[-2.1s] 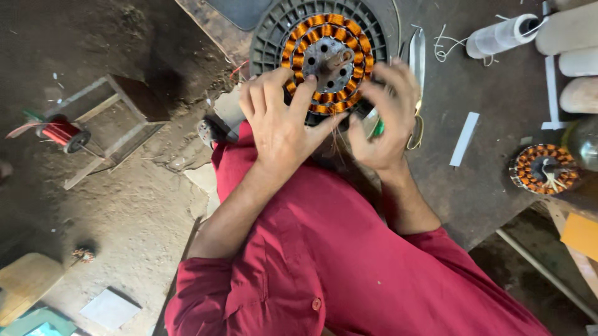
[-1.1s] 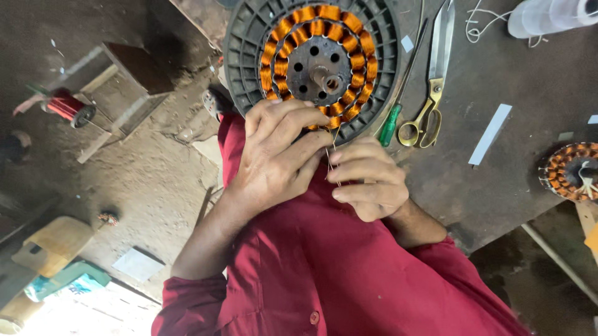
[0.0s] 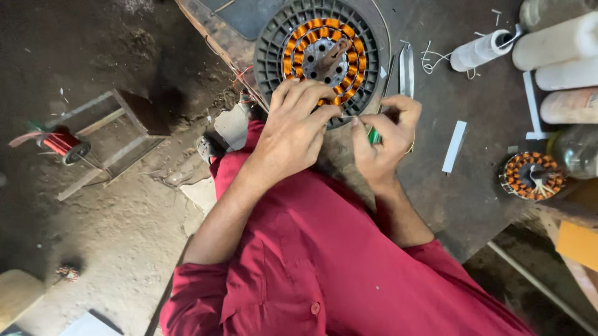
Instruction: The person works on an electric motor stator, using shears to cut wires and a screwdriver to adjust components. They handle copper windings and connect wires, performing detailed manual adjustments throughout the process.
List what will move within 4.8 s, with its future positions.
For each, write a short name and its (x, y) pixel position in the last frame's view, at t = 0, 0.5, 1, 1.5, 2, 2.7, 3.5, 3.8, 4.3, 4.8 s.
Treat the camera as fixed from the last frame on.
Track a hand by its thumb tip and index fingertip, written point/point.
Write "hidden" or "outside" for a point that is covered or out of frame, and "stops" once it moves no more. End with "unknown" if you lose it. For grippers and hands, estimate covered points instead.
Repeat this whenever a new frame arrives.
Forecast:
long cream insulation sleeve: (388, 37) (388, 37) (388, 37) (388, 37) (388, 37) (388, 37) (388, 37) (388, 37) (388, 37) (411, 61)
left hand: (321, 123)/(333, 110) (323, 131)/(339, 123) (334, 122)/(345, 112) (343, 136)/(340, 129) (327, 151)/(324, 148) (339, 173)/(335, 167) (339, 144)/(356, 126) (337, 231)/(333, 218) (341, 130)/(301, 71) (334, 118)/(290, 61)
right hand: (346, 130)/(349, 125) (350, 125)/(357, 123) (399, 141)/(398, 131) (335, 120)/(342, 110) (391, 117)/(394, 115) (352, 111)/(348, 110) (429, 94)/(438, 84) (399, 68)/(404, 64) (396, 89)/(404, 73) (406, 76)/(409, 74)

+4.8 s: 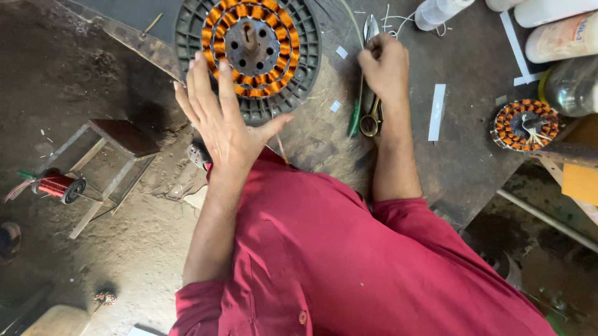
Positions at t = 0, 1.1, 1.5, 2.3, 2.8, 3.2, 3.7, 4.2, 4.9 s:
brass-handled shears: (371, 89) (378, 92) (396, 93) (294, 153) (285, 153) (330, 150) (310, 146) (302, 146) (295, 155)
long cream insulation sleeve: (357, 35) (279, 127) (274, 120) (272, 124) (271, 121) (271, 121) (268, 123) (263, 122) (271, 120)
bunch of short cream sleeve pieces: hidden hidden hidden hidden hidden (241, 133) (265, 144) (261, 146) (245, 136)
left hand: (288, 115)/(220, 68) (268, 141)/(274, 139) (261, 138)/(270, 134) (256, 146)/(266, 148) (252, 148)/(263, 150) (241, 137)/(246, 133) (263, 136)/(269, 134) (260, 137)/(266, 135) (258, 151)/(261, 152)
right hand: (363, 50)/(366, 48) (374, 126)/(381, 109) (402, 120)/(394, 129) (308, 167)/(311, 167) (303, 176)/(309, 172) (353, 170)/(353, 168) (320, 166)/(331, 164) (314, 170)/(327, 166) (312, 180)/(322, 171)

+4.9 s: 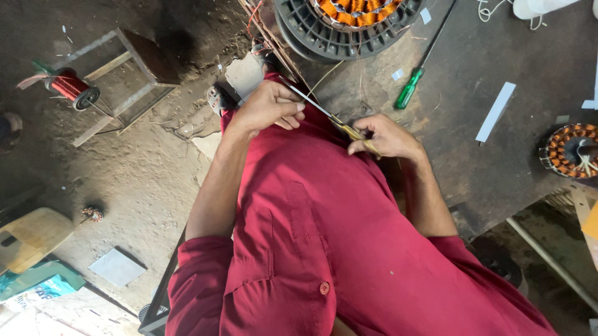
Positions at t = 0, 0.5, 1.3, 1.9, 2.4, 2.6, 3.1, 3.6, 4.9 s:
brass-handled shears: (336, 121) (373, 121) (378, 119) (409, 110) (375, 124) (414, 109) (416, 115) (362, 121) (340, 119)
long cream insulation sleeve: (325, 76) (313, 73) (319, 68) (324, 67) (331, 75) (331, 75) (329, 75) (334, 71) (335, 75)
bunch of short cream sleeve pieces: (290, 86) (280, 75) (301, 84) (305, 86) (317, 90) (315, 91) (312, 93) (312, 98) (305, 104)
left hand: (301, 106)/(303, 109) (281, 78)/(283, 76) (302, 90)/(306, 87) (305, 89)/(308, 88) (315, 95)/(318, 93) (315, 95)/(318, 94) (312, 96)/(315, 96) (311, 104)/(312, 106) (301, 110)/(307, 102)
right hand: (349, 152)/(361, 146) (390, 144)/(397, 146) (390, 143)/(389, 145) (416, 136)/(413, 144) (389, 147)/(388, 154) (421, 135)/(416, 145) (427, 140)/(425, 149) (371, 149)/(376, 148) (357, 147)/(364, 147)

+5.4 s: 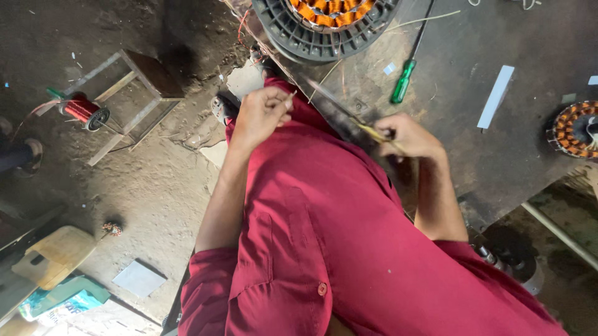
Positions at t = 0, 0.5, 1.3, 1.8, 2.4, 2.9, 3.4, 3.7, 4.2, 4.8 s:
brass-handled shears: (361, 124) (397, 122) (361, 113) (362, 113) (368, 127) (416, 123) (466, 86) (458, 84) stops
long cream insulation sleeve: (411, 22) (411, 22) (327, 78) (329, 76) (368, 63) (463, 3) stops
bunch of short cream sleeve pieces: (291, 95) (301, 97) (317, 100) (318, 99) (326, 108) (372, 119) (446, 137) (346, 226) hidden hidden
left hand: (289, 102)/(290, 101) (309, 95)/(310, 82) (317, 100)/(323, 102) (318, 103)/(321, 102) (326, 114)/(331, 107) (382, 92)/(387, 92) (404, 144)/(422, 140) (268, 195)/(271, 169) (289, 254)/(303, 251) outside
right hand: (376, 151)/(379, 146) (412, 148)/(412, 148) (362, 143)/(377, 136) (366, 144)/(378, 140) (387, 157)/(388, 151) (410, 154)/(429, 148) (450, 121)/(462, 110) (404, 118)/(408, 85) (308, 129)/(308, 104) (322, 143)/(321, 110)

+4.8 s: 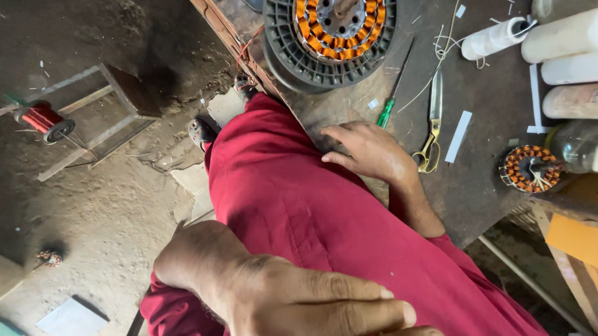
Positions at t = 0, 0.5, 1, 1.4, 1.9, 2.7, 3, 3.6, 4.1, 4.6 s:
copper-wound motor stator with shaft: (340, 19) (340, 19) (340, 19) (335, 25) (343, 53) (341, 55) (341, 55) (341, 55) (342, 57) (339, 66)
gray ribbed plastic spool: (280, 33) (280, 33) (280, 33) (275, 20) (281, 55) stops
short cream sleeve piece: hidden hidden (336, 128) (387, 95) (428, 99) (356, 81) (353, 84) (360, 72) (380, 75) (379, 92)
left hand: (364, 321)/(399, 327) (287, 158)/(301, 142) (298, 130)/(292, 104) (273, 47)/(254, 6) (348, 125)/(355, 87) (345, 138)/(352, 130) (344, 137)/(351, 127) (344, 135)/(349, 127) (333, 127)/(344, 117) (331, 120)/(343, 111)
right hand: (326, 161)/(326, 131) (311, 154)/(309, 137) (342, 123)/(340, 123) (392, 90)/(392, 91) (433, 96)/(429, 96) (370, 89)/(360, 80) (362, 101)/(341, 91) (345, 94)/(349, 86) (363, 98)/(364, 90) (358, 106)/(365, 104)

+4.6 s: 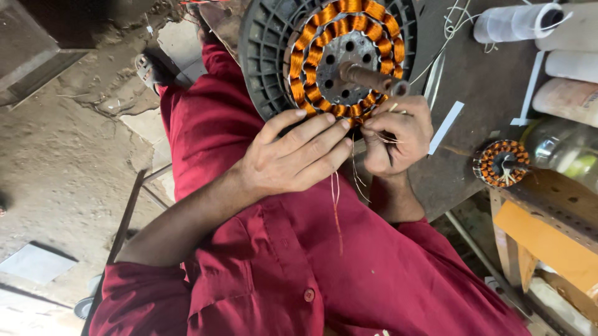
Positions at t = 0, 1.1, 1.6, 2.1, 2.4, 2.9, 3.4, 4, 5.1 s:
short cream sleeve piece: (392, 109) (457, 153) (573, 199) (481, 166) (468, 168) (474, 168) (463, 166) (453, 166) (436, 181)
left hand: (329, 147)/(346, 141) (395, 169)/(393, 164) (404, 185)/(402, 181) (406, 187)/(404, 184) (403, 183)/(400, 179) (402, 180)/(400, 178) (402, 181)/(401, 179) (397, 177)/(399, 175) (404, 190)/(397, 177)
right hand: (362, 120)/(372, 121) (412, 167)/(425, 168) (550, 209)/(557, 203) (474, 168)/(519, 142) (463, 172)/(508, 150) (468, 172)/(516, 147) (457, 168)/(502, 144) (441, 170)/(497, 133) (411, 184)/(418, 165)

